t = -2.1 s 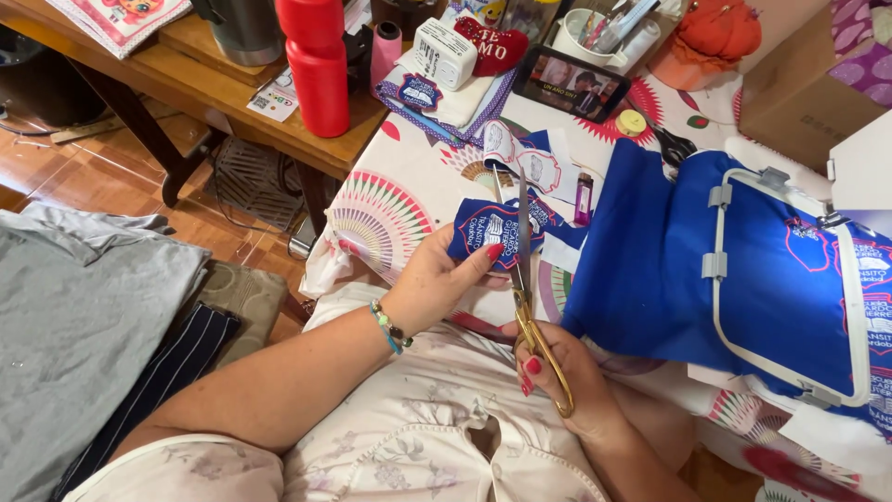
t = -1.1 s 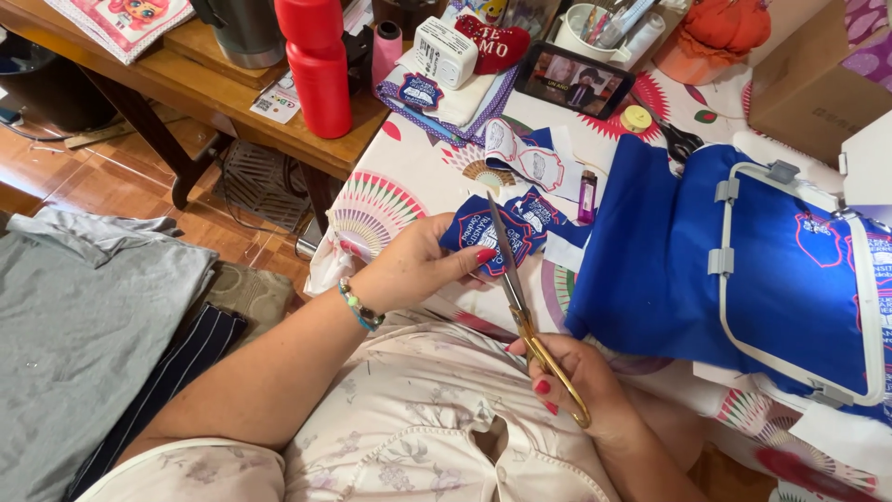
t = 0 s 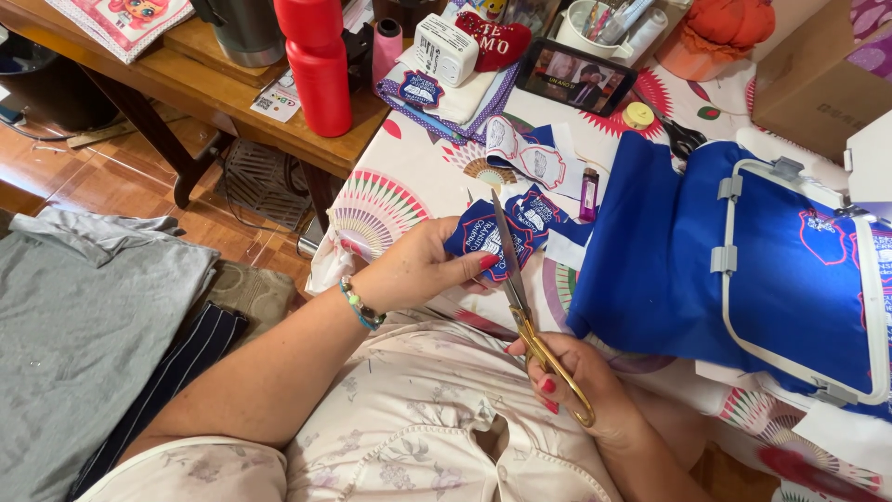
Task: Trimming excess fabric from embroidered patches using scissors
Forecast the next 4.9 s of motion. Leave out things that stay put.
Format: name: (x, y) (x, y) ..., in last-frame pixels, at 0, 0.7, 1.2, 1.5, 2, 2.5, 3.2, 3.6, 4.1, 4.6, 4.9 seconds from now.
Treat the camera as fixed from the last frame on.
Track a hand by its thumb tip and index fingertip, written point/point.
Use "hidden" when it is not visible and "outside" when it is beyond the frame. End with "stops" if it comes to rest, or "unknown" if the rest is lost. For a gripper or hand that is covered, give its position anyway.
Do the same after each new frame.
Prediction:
gold-handled scissors: (523, 315) (532, 306) (528, 304) (529, 304) (534, 301) (541, 295) (542, 296) (550, 301) (535, 300) stops
blue embroidered patch: (486, 241) (507, 228) (492, 262) (491, 279) (502, 285) (518, 291) (525, 290) (503, 283) (500, 293) stops
left hand: (491, 259)/(497, 263) (496, 245)/(485, 221) (510, 263)/(496, 247) (514, 268)/(510, 263) (521, 265)/(513, 264) (529, 264)/(512, 270) (531, 265)/(517, 269) (515, 257)/(522, 254) (518, 265)/(516, 273) stops
right hand: (536, 378)/(512, 352) (545, 368)/(516, 344) (546, 369)/(513, 341) (547, 371)/(508, 335) (547, 366)/(506, 334) (554, 360)/(500, 336) (548, 358)/(506, 344) (560, 353)/(528, 336) (537, 365)/(520, 340) (530, 366)/(522, 341) (530, 363)/(519, 337)

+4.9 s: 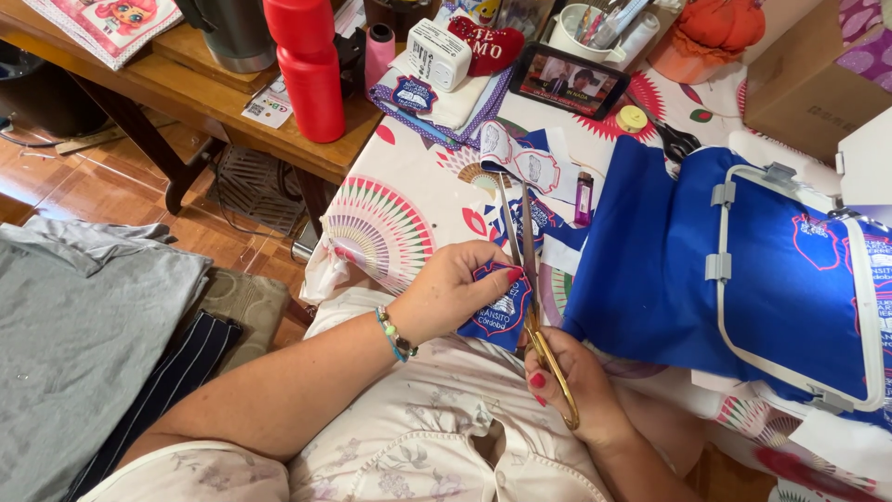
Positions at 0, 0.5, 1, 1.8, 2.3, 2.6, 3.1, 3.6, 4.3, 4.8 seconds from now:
gold-handled scissors: (531, 310) (529, 312) (525, 318) (568, 276) (621, 268) (634, 269) (525, 307) (519, 303) (526, 304) (524, 312)
blue embroidered patch: (496, 305) (486, 303) (476, 310) (510, 342) (520, 322) (531, 306) (487, 230) (485, 234) (488, 232) (498, 232)
left hand: (516, 273)/(511, 284) (507, 276)/(507, 282) (505, 283)/(503, 292) (526, 367)/(535, 309) (551, 359)/(553, 308) (543, 328)/(542, 320) (485, 252)/(490, 245) (487, 255)/(496, 237) (490, 256)/(498, 234) (487, 247)/(503, 239)
right hand: (528, 373)/(517, 345) (534, 379)/(515, 346) (531, 381)/(519, 354) (528, 340)/(543, 299) (559, 308)/(574, 294) (567, 308)/(580, 289) (521, 369)/(503, 331) (519, 368)/(497, 335) (529, 370)/(507, 343) (526, 379)/(510, 348)

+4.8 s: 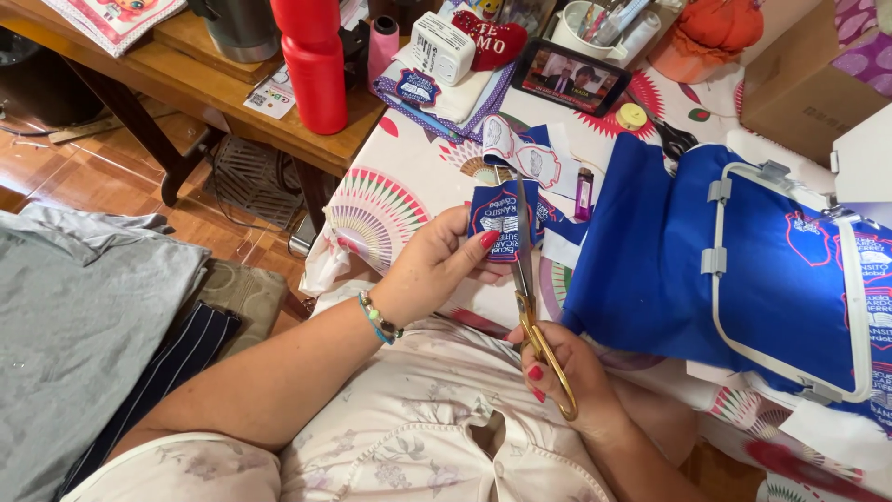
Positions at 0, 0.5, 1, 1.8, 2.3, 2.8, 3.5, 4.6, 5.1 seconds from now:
blue embroidered patch: (502, 223) (503, 227) (502, 227) (494, 241) (495, 264) (490, 288) (522, 292) (508, 287) (517, 293)
left hand: (491, 237)/(506, 230) (493, 238)/(506, 242) (491, 236)/(499, 246) (499, 266)/(498, 274) (502, 268)/(487, 235) (508, 271)/(506, 270) (529, 264)/(509, 271) (517, 264)/(512, 263) (521, 267)/(510, 273)
right hand: (528, 368)/(511, 339) (526, 369)/(509, 337) (528, 370)/(509, 341) (541, 369)/(509, 342) (535, 368)/(509, 345) (525, 375)/(507, 339) (545, 357)/(526, 356) (544, 367)/(505, 336) (538, 359)/(507, 337)

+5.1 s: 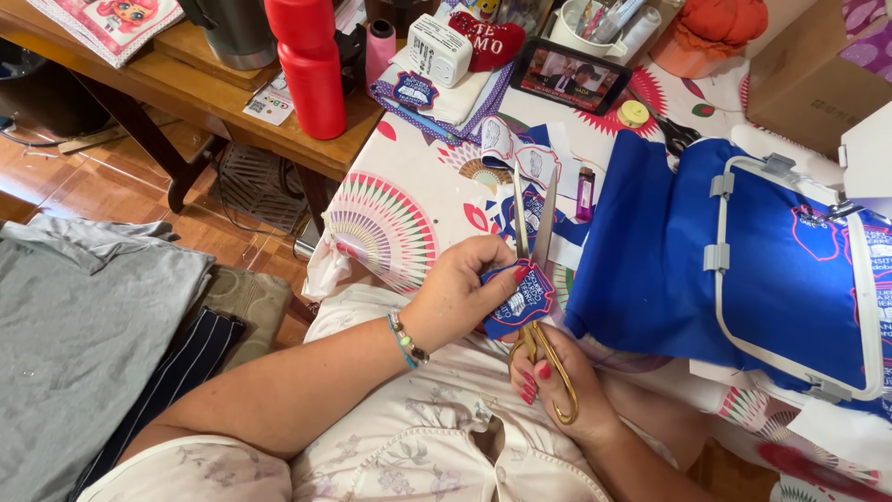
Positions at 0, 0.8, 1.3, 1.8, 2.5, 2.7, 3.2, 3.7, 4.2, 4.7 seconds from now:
gold-handled scissors: (532, 310) (544, 305) (532, 315) (532, 313) (537, 314) (562, 290) (621, 268) (527, 309) (519, 310) (518, 313)
blue embroidered patch: (517, 298) (502, 296) (494, 297) (494, 297) (495, 297) (498, 310) (527, 303) (473, 229) (478, 244) (486, 254)
left hand: (520, 272)/(510, 278) (509, 273)/(516, 267) (507, 271)/(510, 274) (505, 271)/(509, 270) (507, 269)/(508, 272) (511, 287)/(519, 289) (540, 343)/(540, 315) (484, 251)/(493, 234) (491, 265)/(497, 259) (492, 274)/(502, 261)
right hand: (539, 366)/(508, 343) (556, 353)/(517, 335) (532, 378)/(512, 338) (532, 376)/(514, 338) (522, 368)/(522, 343) (553, 351)/(539, 317) (559, 312)/(573, 292) (530, 375)/(509, 337) (524, 377)/(505, 343) (518, 381)/(505, 343)

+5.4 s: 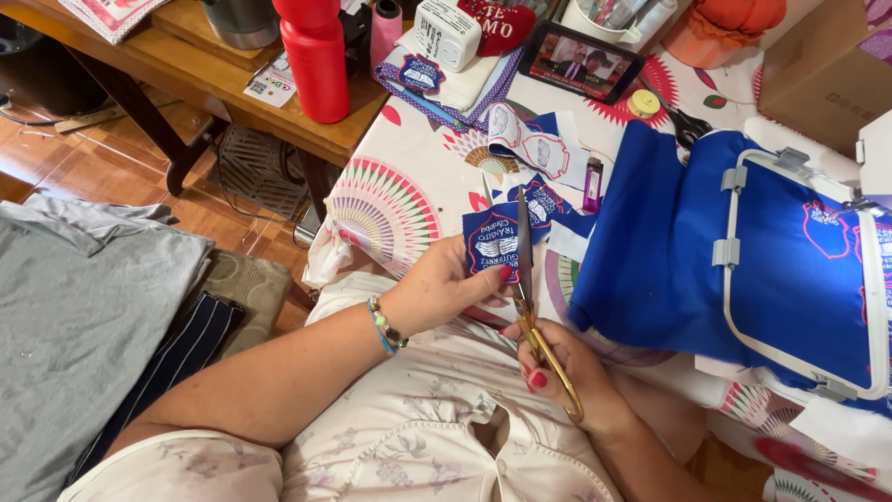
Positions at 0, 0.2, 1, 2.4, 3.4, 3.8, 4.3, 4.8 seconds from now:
blue embroidered patch: (496, 244) (496, 244) (491, 225) (512, 240) (518, 246) (525, 241) (535, 243) (534, 245)
left hand: (508, 273)/(508, 273) (510, 274)/(509, 284) (495, 256)/(491, 254) (498, 264)/(477, 274) (497, 263)/(471, 280) (502, 272)/(503, 287) (504, 261)/(491, 285) (507, 259)/(488, 286)

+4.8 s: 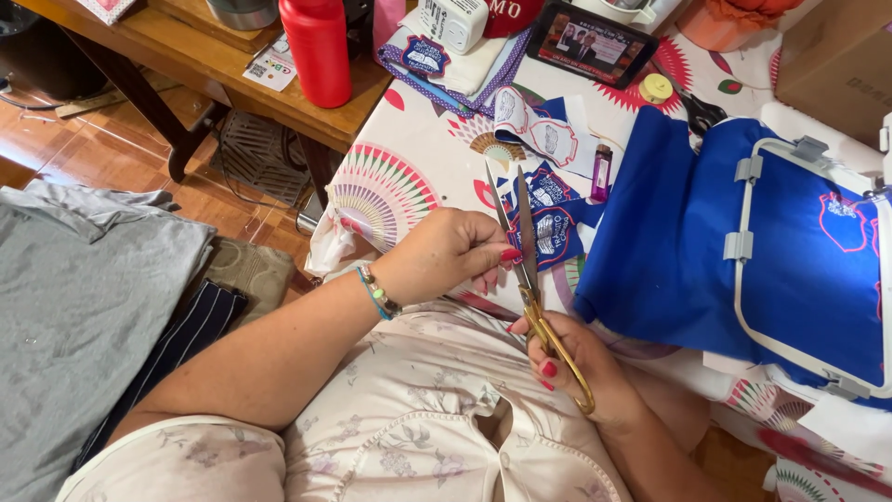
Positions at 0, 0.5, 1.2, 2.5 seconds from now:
gold-handled scissors: (531, 298) (532, 300) (530, 295) (601, 204)
left hand: (515, 249)/(495, 277) (515, 249)/(501, 274) (511, 245)/(503, 268) (520, 259)/(523, 267)
right hand: (536, 365)/(514, 328) (537, 366)/(516, 331) (532, 368)/(514, 328) (540, 259)/(562, 231)

